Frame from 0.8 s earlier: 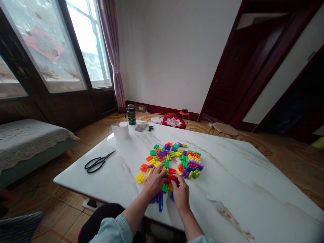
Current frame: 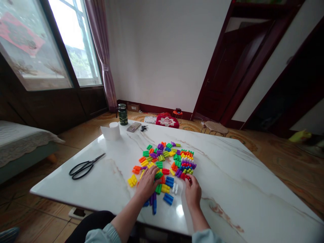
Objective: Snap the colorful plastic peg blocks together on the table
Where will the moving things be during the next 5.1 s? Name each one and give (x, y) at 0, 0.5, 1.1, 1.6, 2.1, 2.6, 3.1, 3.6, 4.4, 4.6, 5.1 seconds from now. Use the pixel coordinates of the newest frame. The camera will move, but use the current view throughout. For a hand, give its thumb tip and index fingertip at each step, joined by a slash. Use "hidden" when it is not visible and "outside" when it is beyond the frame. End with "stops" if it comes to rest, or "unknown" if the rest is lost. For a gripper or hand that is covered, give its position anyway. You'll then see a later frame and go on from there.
red peg block: hidden hidden hidden hidden hidden hidden hidden (162, 181) (165, 181) (173, 186) (189, 183)
left hand: (160, 179)/(160, 170) (159, 179)/(160, 170) (159, 179)/(160, 170) (155, 177)/(160, 170) (153, 177)/(159, 174) (157, 180)/(162, 173) (150, 174)/(156, 172) (162, 182)/(165, 173) (162, 200)/(162, 178) stops
right hand: (187, 178)/(187, 175) (188, 179)/(186, 173) (174, 176)/(174, 170) (167, 181)/(164, 174) (163, 187)/(163, 177) (163, 186)/(164, 176) (163, 187)/(163, 177) (163, 188)/(163, 177) (167, 185)/(166, 181) (174, 185)/(174, 182) (189, 185)/(188, 182)

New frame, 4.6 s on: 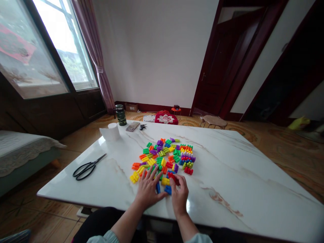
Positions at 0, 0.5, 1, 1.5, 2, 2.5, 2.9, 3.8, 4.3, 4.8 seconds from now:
red peg block: (174, 178) (189, 175) stops
left hand: (165, 193)/(164, 172) (166, 192)/(164, 172) (166, 192)/(164, 172) (166, 192)/(164, 172) (165, 191)/(164, 172) (165, 190)/(164, 172) (165, 190)/(164, 172) (163, 187)/(163, 172) (152, 165)/(156, 157) (157, 180)/(152, 166)
right hand: (174, 177)/(174, 175) (190, 177)/(189, 174) (191, 176)/(192, 173) (191, 174)/(193, 174) (192, 175)/(194, 175) (192, 175)/(193, 175) (192, 176)/(193, 175) (193, 176)/(193, 175) (194, 176)/(194, 174) (192, 172)/(198, 168)

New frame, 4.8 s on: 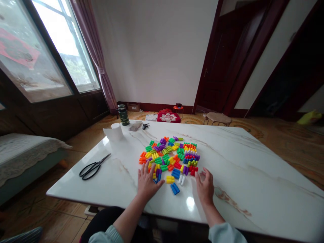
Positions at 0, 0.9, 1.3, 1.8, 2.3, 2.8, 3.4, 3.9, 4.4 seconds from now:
red peg block: (193, 169) (193, 169) (193, 169) (193, 169) (193, 169) (193, 169) (183, 171) (186, 167) (156, 166)
red peg block: (193, 173) (193, 173) (193, 173) (193, 173) (193, 173) (193, 173) (189, 179) (192, 170) hidden
orange peg block: (192, 146) (192, 146) (185, 143) (191, 158) (191, 158) (195, 167) hidden hidden hidden
white peg block: (182, 180) (182, 180) (182, 180) (182, 180) (182, 180) (182, 180) (181, 178) (186, 194) (186, 194)
right hand: (197, 171)/(202, 167) (161, 150)/(162, 147) (182, 144)/(186, 139) (180, 151)/(181, 147) (163, 144)/(164, 141) (192, 167)/(192, 160) (186, 181)/(181, 170) (189, 169)/(187, 166) (178, 162)/(175, 154)

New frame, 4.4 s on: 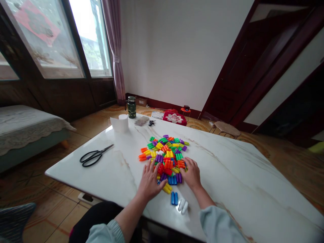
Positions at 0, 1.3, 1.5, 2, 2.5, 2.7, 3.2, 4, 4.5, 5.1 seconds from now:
pile of colorful peg blocks: (166, 159) (165, 161) (164, 159) (166, 159) (164, 160) (163, 162) (160, 163) (154, 159) (151, 158) (158, 162)
blue peg block: (174, 198) (174, 198) (174, 198) (177, 179) (178, 175) (178, 175) (178, 175) hidden hidden hidden
left hand: (165, 180)/(160, 164) (164, 180)/(160, 164) (165, 180)/(160, 164) (164, 178)/(160, 163) (142, 145)/(140, 142) (144, 145)/(142, 141) (149, 144)/(147, 141) (151, 153)/(146, 146) (145, 139)/(141, 135) (155, 138)/(154, 136)
right hand: (182, 168)/(180, 159) (172, 152)/(173, 148) (172, 170)/(174, 159) (175, 180)/(178, 168) (185, 164)/(187, 158) (184, 158)/(189, 154) (171, 145)/(175, 143) (155, 172)/(165, 159) (173, 133)/(174, 131) (168, 143)/(169, 140)

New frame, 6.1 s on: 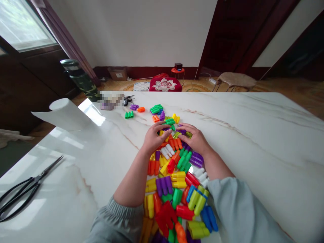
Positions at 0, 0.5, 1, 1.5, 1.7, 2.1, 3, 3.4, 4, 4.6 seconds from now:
pile of colorful peg blocks: (174, 175) (174, 175) (172, 177) (172, 177) (172, 177) (172, 177) (176, 160) (175, 160) (177, 162) (177, 163)
red peg block: (156, 226) (156, 226) (156, 226) (156, 226) (156, 226) (156, 226) (178, 209) (177, 201) stops
left hand: (172, 130)/(171, 127) (169, 127)/(170, 123) (162, 124)/(164, 121) (159, 125)/(160, 121) (142, 155)/(145, 143) outside (181, 221)/(177, 190) (161, 114)/(153, 104) (179, 111)/(178, 110) (147, 112)/(142, 104)
right hand: (178, 135)/(176, 129) (179, 134)/(177, 127) (185, 127)/(182, 125) (190, 128)/(188, 125) (198, 145)/(196, 135) outside/(222, 212) (206, 156)/(209, 142) (206, 158)/(209, 144) stops

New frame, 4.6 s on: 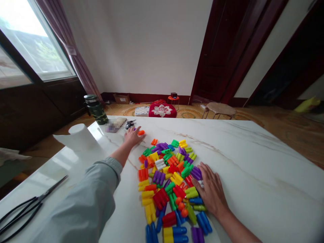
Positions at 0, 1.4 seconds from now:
small orange peg block: (141, 133) (160, 130)
left hand: (146, 135)/(142, 128) (158, 134)/(158, 136)

